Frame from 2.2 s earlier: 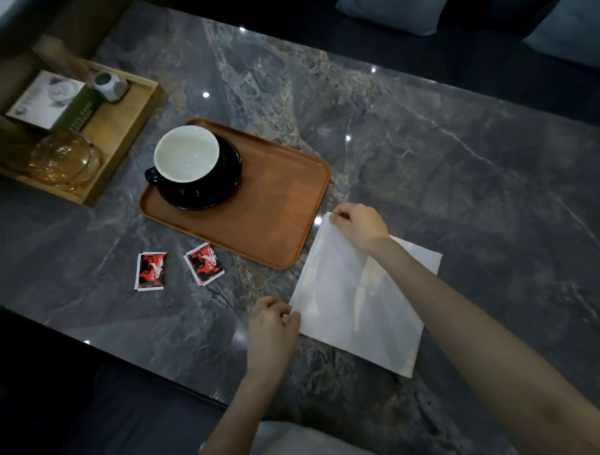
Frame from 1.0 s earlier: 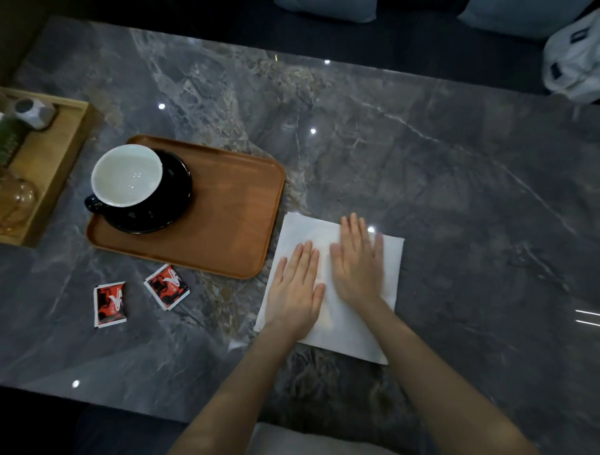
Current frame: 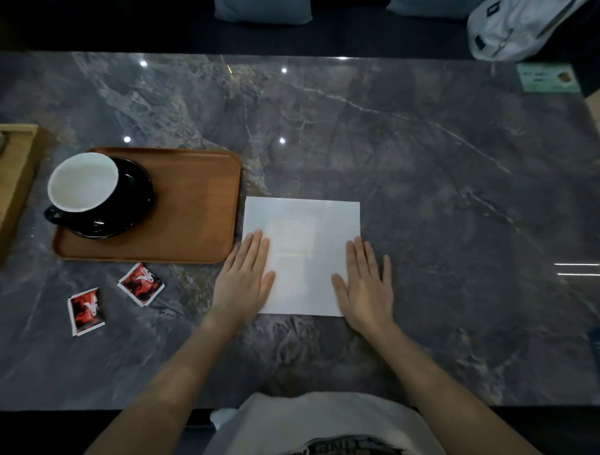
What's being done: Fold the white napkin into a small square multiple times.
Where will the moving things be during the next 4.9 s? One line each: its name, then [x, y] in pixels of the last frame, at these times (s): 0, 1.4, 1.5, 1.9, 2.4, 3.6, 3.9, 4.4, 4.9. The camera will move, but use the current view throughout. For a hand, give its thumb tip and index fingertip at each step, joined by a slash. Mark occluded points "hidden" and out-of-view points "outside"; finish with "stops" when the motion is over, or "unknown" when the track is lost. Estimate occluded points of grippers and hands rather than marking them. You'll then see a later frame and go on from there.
white napkin: [301, 256] [303, 265] [303, 266] [310, 272] [309, 285] [309, 287] stops
left hand: [270, 268]/[260, 243] [266, 227]/[270, 213] [266, 219]/[270, 212] [258, 239]/[262, 238] [253, 319]/[268, 296] [271, 310]/[263, 315] [322, 294]/[316, 264] [277, 281]/[261, 254] [276, 284]/[263, 256]
right hand: [338, 273]/[353, 247] [341, 229]/[338, 216] [343, 226]/[338, 219] [362, 238]/[358, 231] [369, 300]/[352, 278] [340, 303]/[344, 268] [297, 271]/[296, 245] [341, 279]/[356, 245] [272, 287]/[275, 253]

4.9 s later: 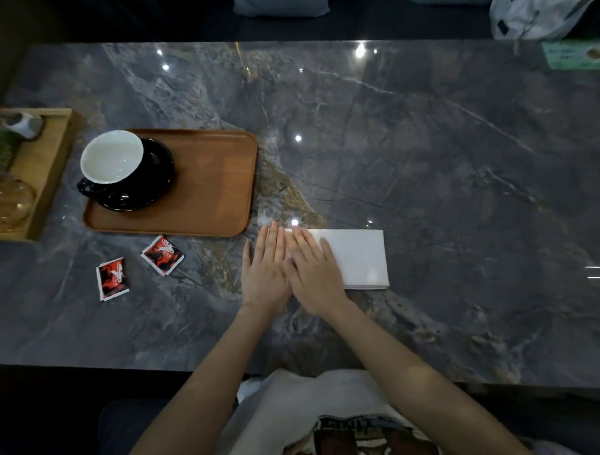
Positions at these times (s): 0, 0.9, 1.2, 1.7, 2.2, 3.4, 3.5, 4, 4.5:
white napkin: [326, 259] [325, 259] [324, 259] [321, 257] [300, 254] [284, 253] [284, 253] [283, 254] [277, 256]
left hand: [290, 258]/[277, 232] [326, 258]/[315, 225] [329, 258]/[315, 226] [327, 258]/[318, 226] [308, 268]/[304, 238] [274, 260]/[259, 262] [270, 260]/[261, 263] [268, 255]/[262, 265] [261, 260]/[253, 267]
right hand: [285, 258]/[289, 227] [366, 255]/[382, 224] [373, 246]/[382, 227] [370, 237]/[368, 240] [316, 231]/[316, 221] [262, 222]/[268, 229] [261, 222]/[268, 229] [261, 220]/[264, 226] [260, 225]/[271, 224]

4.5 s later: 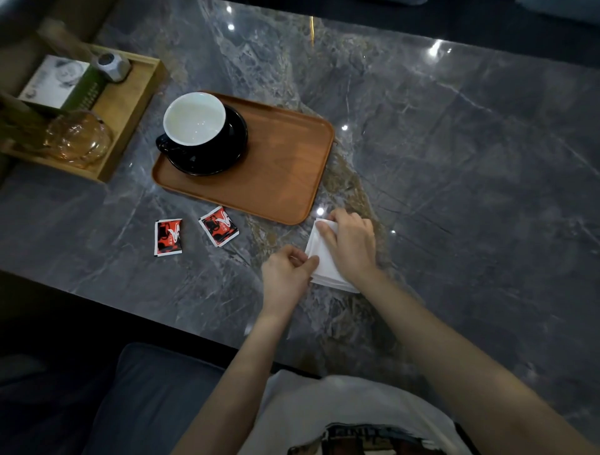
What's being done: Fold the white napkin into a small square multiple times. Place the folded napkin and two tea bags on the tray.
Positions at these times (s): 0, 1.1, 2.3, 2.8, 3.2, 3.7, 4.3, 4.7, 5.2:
white napkin: [333, 257] [338, 255] [335, 259] [300, 180] [290, 140] [293, 143] [292, 138] stops
left hand: [317, 257]/[309, 263] [312, 258]/[302, 261] [307, 268]/[302, 262] [268, 190]/[276, 184] [261, 138]/[264, 132] [267, 141]/[270, 128] [263, 133]/[268, 116] [205, 163]/[205, 174] [164, 256]/[166, 227]
right hand: [321, 220]/[331, 222] [338, 260]/[362, 239] [349, 248]/[347, 245] [321, 161]/[311, 162] [315, 129]/[315, 135] [320, 127]/[326, 138] [313, 140]/[323, 136] [245, 183]/[254, 192] [213, 231]/[234, 213]

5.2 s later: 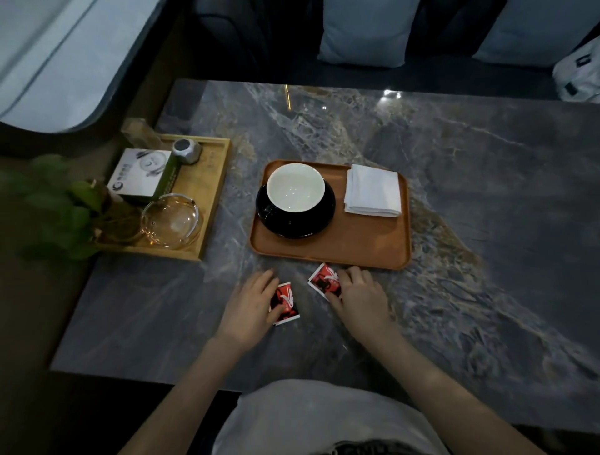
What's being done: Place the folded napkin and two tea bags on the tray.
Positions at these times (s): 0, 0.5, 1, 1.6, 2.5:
red and black tea bag: [282, 304] [283, 304] [322, 281] [376, 247] [379, 251]
red and black tea bag: [325, 281] [334, 290] [379, 245] stops
left hand: [278, 325]/[271, 294] [282, 301]/[277, 287] [321, 269]/[325, 253] [364, 248]/[361, 239] [369, 250]/[362, 239]
right hand: [328, 289]/[338, 267] [339, 285]/[341, 284] [388, 237]/[384, 236] [387, 231]/[380, 228] [390, 233]/[384, 231]

